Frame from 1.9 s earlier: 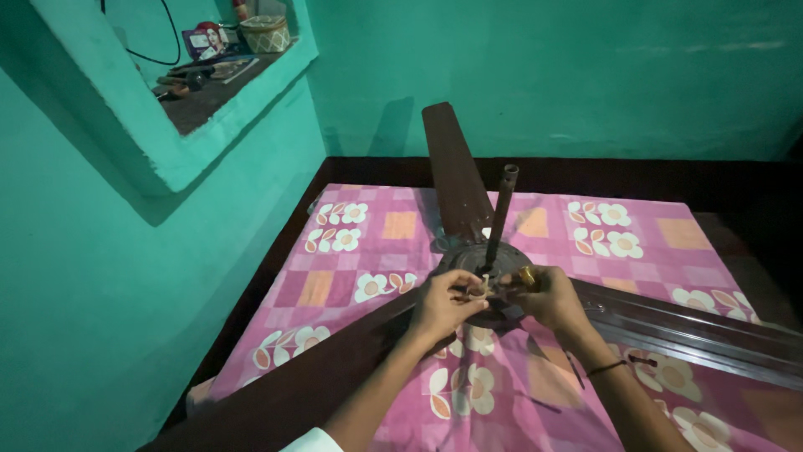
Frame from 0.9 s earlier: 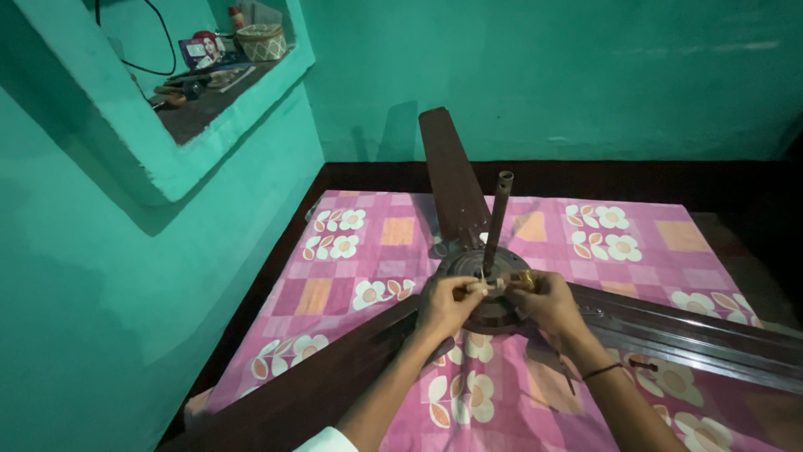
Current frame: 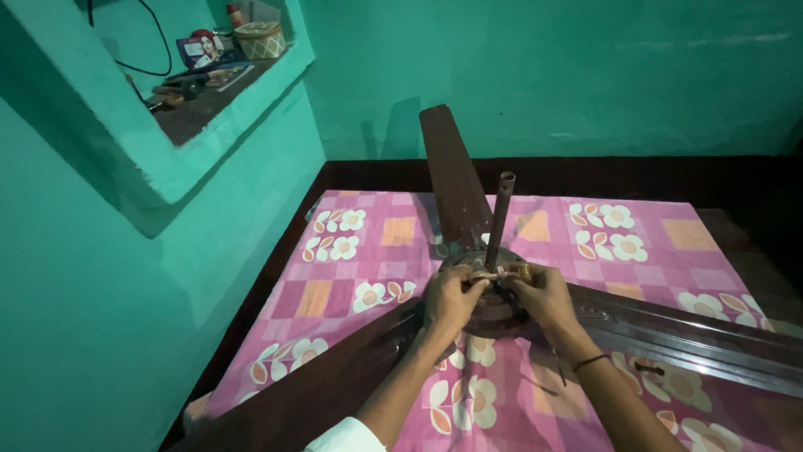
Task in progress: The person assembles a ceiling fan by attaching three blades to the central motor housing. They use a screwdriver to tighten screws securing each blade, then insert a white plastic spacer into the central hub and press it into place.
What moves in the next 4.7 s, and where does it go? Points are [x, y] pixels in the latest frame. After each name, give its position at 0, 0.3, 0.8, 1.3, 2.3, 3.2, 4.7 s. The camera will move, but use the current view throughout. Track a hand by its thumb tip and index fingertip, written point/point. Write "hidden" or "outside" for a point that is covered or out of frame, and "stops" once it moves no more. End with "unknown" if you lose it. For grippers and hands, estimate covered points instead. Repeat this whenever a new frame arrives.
yellow-handled screwdriver: [522, 272] [524, 269] [513, 254] [510, 256] [509, 248] [519, 260] [715, 335]
left hand: [488, 282]/[478, 275] [490, 285]/[478, 275] [489, 286]/[474, 278] [487, 288]/[476, 279] [490, 285]/[477, 280] [490, 283]/[480, 277] [500, 275]/[493, 261]
right hand: [511, 281]/[506, 273] [511, 279]/[505, 268] [500, 263]/[494, 249] [497, 262]/[499, 258] [499, 251]/[505, 241] [509, 266]/[507, 248] [568, 294]/[575, 296]

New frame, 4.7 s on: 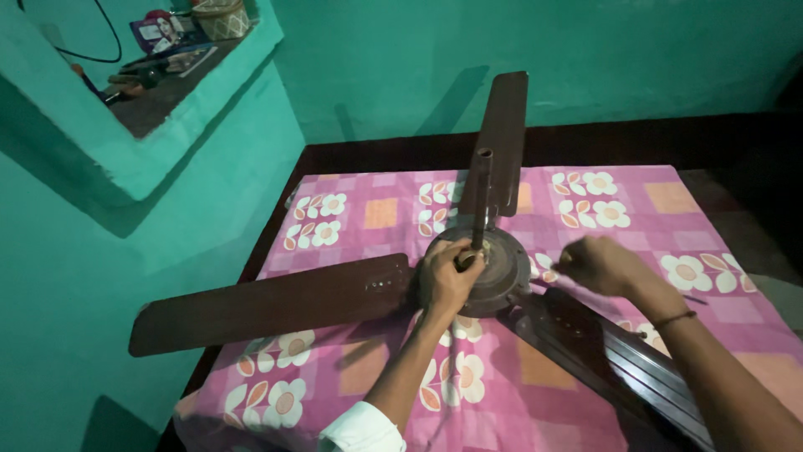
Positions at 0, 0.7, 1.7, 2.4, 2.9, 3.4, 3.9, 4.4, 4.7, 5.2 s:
left hand: [480, 254]/[472, 240] [483, 256]/[475, 245] [594, 371]/[590, 296] [604, 354]/[614, 288] [606, 326]/[616, 283] [587, 351]/[587, 335] [581, 340]/[588, 325] [535, 294]/[542, 279] [491, 265]/[489, 255] [485, 269]/[456, 242]
right hand: [549, 267]/[556, 268] [530, 349]/[543, 283] [590, 289]/[583, 274] [633, 273]/[626, 251] [627, 320]/[634, 297] [587, 366]/[591, 347] [583, 356]/[587, 338] [547, 305]/[546, 293] [524, 292]/[527, 285] [496, 287]/[501, 283]

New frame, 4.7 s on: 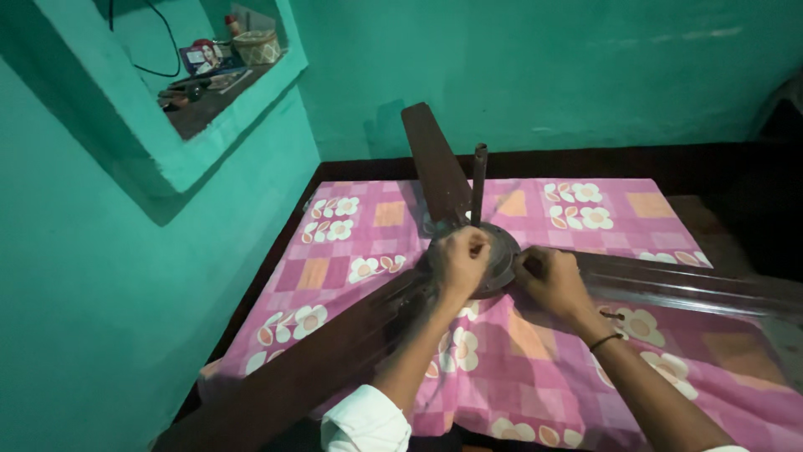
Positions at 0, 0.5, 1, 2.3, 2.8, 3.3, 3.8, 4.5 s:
left hand: [489, 245]/[487, 236] [485, 255]/[460, 230] [475, 247]/[468, 232] [473, 242]/[468, 231] stops
right hand: [518, 268]/[521, 264] [494, 266]/[499, 264] [490, 265]/[498, 272] [483, 248]/[489, 245] [485, 246]/[488, 241] [487, 247]/[489, 240] [478, 243]/[483, 239] [480, 243]/[483, 242]

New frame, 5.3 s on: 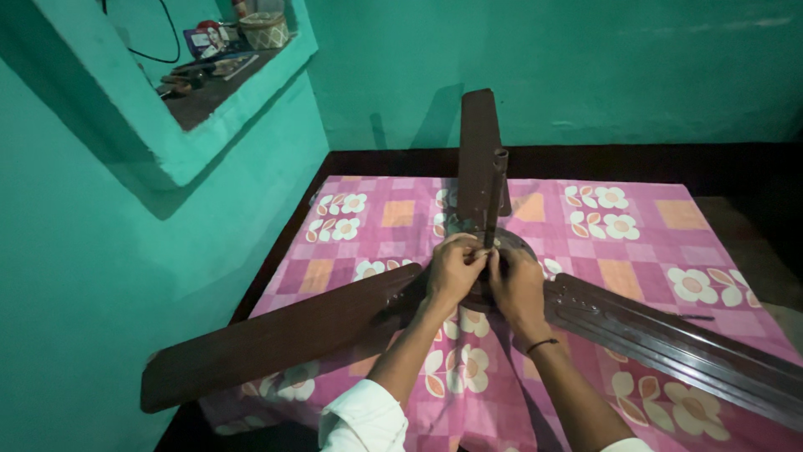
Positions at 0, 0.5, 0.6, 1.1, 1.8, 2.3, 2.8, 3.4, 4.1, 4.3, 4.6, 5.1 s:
yellow-handled screwdriver: [679, 315] [679, 315] [679, 315] [679, 315] [679, 315] [648, 309] [615, 242] [579, 281] [567, 297] [564, 300] [558, 298] [553, 301]
left hand: [484, 253]/[483, 245] [485, 253]/[481, 244] [485, 253]/[480, 246] [485, 255]/[480, 246] [489, 253]/[483, 242] [488, 256]/[483, 243] [489, 254]/[486, 238] [492, 256]/[478, 219] [498, 263]/[503, 262] [495, 259]/[501, 258] stops
right hand: [493, 253]/[498, 252] [506, 261]/[507, 253] [499, 262]/[501, 255] [537, 252]/[543, 254] [612, 302]/[622, 312] [628, 320]/[624, 312] [605, 242]/[620, 232] [581, 290]/[583, 277] [564, 312]/[568, 302] [559, 314]/[564, 303] [557, 316]/[562, 304] [553, 321]/[558, 309]

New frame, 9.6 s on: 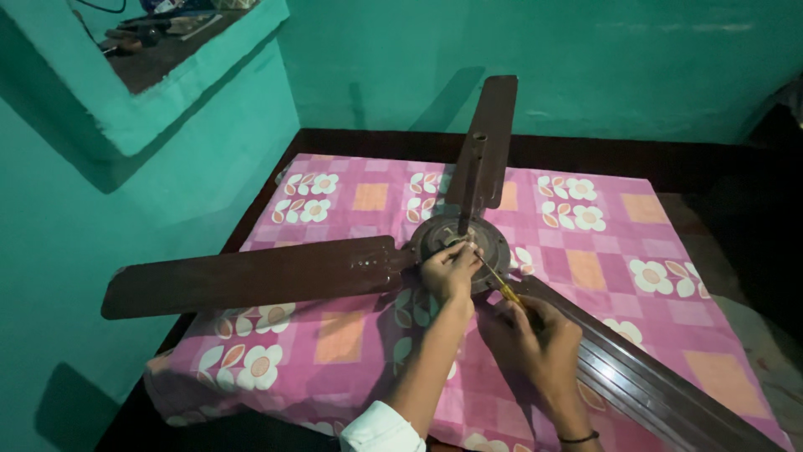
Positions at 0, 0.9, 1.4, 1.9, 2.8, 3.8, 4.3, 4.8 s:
left hand: [470, 244]/[467, 242] [472, 245]/[474, 245] [477, 248]/[480, 249] stops

